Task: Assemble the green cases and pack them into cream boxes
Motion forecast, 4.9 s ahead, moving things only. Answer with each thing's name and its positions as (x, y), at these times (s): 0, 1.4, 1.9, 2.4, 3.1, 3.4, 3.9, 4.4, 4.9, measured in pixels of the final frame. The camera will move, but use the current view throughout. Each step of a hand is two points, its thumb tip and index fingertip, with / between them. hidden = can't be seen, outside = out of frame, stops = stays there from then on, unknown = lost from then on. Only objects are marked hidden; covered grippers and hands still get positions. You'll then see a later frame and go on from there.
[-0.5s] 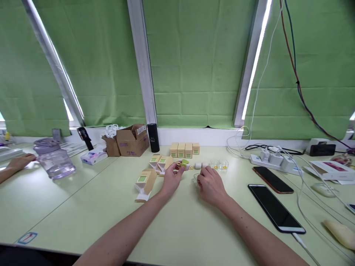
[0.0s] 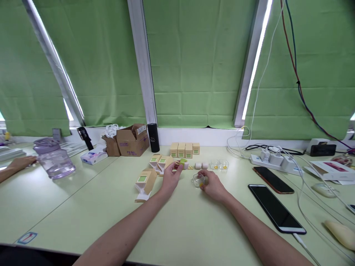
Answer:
green case lid with white insert: (184, 163) (185, 165) (189, 171) (190, 171) (191, 174) (191, 174) (193, 172) (194, 170) (199, 169)
left hand: (184, 164)/(183, 164) (185, 164)/(185, 168) (189, 167)/(189, 170) (191, 171)/(190, 170) (194, 175)/(191, 170) (193, 174)/(190, 169) (193, 177)/(191, 168) (192, 174)/(191, 166) (189, 172)/(190, 169)
right hand: (203, 187)/(198, 175) (197, 178)/(197, 169) (198, 177)/(198, 168) (197, 178)/(197, 169) (193, 183)/(194, 169) (192, 181)/(194, 170) (195, 176)/(196, 170) (199, 173)/(198, 167) (205, 169)/(201, 165)

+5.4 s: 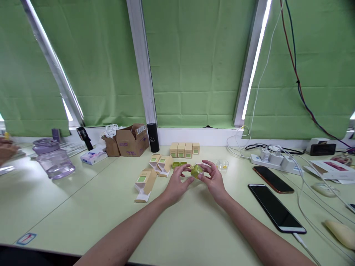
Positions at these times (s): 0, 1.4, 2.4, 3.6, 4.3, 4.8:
green case lid with white insert: (196, 170) (192, 177) stops
clear plastic case base: (197, 174) (192, 183) stops
cream cardboard box with green label: (145, 183) (145, 183) (149, 179) (200, 164) (191, 171) (189, 171)
left hand: (193, 177)/(190, 165) (193, 185)/(192, 173) (147, 183)/(146, 174) (191, 176)/(190, 161) (181, 175)/(188, 172) (186, 180)/(187, 170)

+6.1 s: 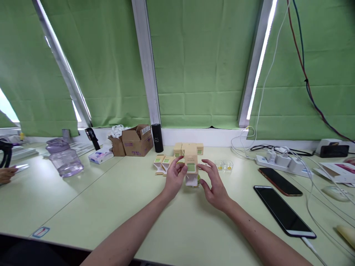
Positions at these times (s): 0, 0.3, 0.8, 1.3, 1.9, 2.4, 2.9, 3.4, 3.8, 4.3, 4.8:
left hand: (187, 166)/(184, 157) (189, 167)/(186, 161) (194, 177)/(192, 163) (193, 173)/(191, 162) (192, 172)/(192, 162) (194, 174)/(194, 164) (197, 178)/(194, 162) (201, 186)/(195, 160) (195, 177)/(192, 161) (194, 174)/(191, 163) (193, 174)/(191, 164)
right hand: (203, 179)/(198, 166) (204, 178)/(196, 168) (205, 173)/(199, 165) (203, 174)/(199, 165) (201, 175)/(199, 166) (201, 173)/(200, 167) (203, 172)/(201, 166) (203, 171)/(202, 165) (203, 173)/(200, 166) (202, 177)/(199, 168) (200, 179)/(199, 169)

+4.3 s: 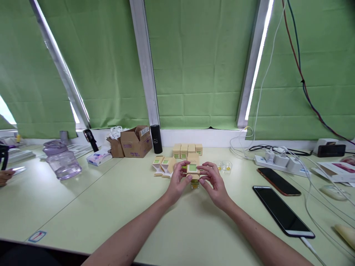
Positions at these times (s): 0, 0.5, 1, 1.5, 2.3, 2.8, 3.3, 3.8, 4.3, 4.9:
green case lid with white insert: (195, 182) (195, 182) (195, 182) (195, 182) (195, 182) (195, 182) (195, 182) (195, 182) (200, 175) (203, 175)
clear plastic case base: (195, 186) (195, 186) (195, 186) (195, 186) (195, 186) (195, 186) (195, 186) (195, 186) (200, 181) (203, 181)
cream cardboard box with green label: (193, 167) (193, 167) (193, 167) (194, 167) (193, 166) (192, 165) (193, 161) (184, 165) (188, 174) (189, 180)
left hand: (192, 175)/(190, 164) (192, 175)/(190, 165) (192, 174)/(189, 165) (195, 177)/(190, 165) (194, 175)/(190, 166) (195, 176)/(190, 166) (191, 173)/(188, 160) (186, 170)/(178, 161) (187, 181)/(183, 169) (186, 173)/(185, 171)

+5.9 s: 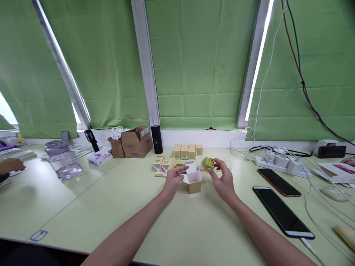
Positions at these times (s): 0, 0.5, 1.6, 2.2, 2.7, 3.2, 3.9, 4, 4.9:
green case lid with white insert: (209, 163) (201, 169) (196, 177) (195, 179) (195, 182) stops
clear plastic case base: (207, 168) (200, 174) (195, 182) (195, 184) hidden hidden hidden hidden hidden
left hand: (184, 178)/(189, 168) (186, 179)/(191, 169) (186, 180)/(191, 169) (186, 180)/(191, 170) (186, 180)/(191, 170) (186, 180)/(191, 170) (186, 177)/(191, 170) (186, 178)/(191, 170) (195, 177)/(190, 172)
right hand: (210, 168)/(211, 160) (203, 174)/(202, 165) (201, 183)/(196, 174) (199, 175)/(197, 178) (197, 178)/(195, 179) (197, 178)/(194, 180) (204, 171)/(204, 171) (203, 172)/(203, 171) (205, 175)/(204, 170)

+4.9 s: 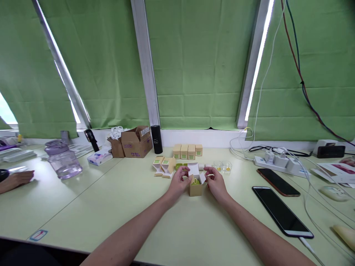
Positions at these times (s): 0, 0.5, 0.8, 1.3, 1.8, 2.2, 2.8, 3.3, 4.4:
right hand: (204, 175)/(203, 170) (204, 175)/(204, 169) (203, 175)/(203, 169) (198, 177)/(201, 170) (197, 178)/(199, 171) (197, 179)/(199, 171) (199, 177)/(199, 171) (199, 178)/(198, 176) (200, 185)/(198, 186)

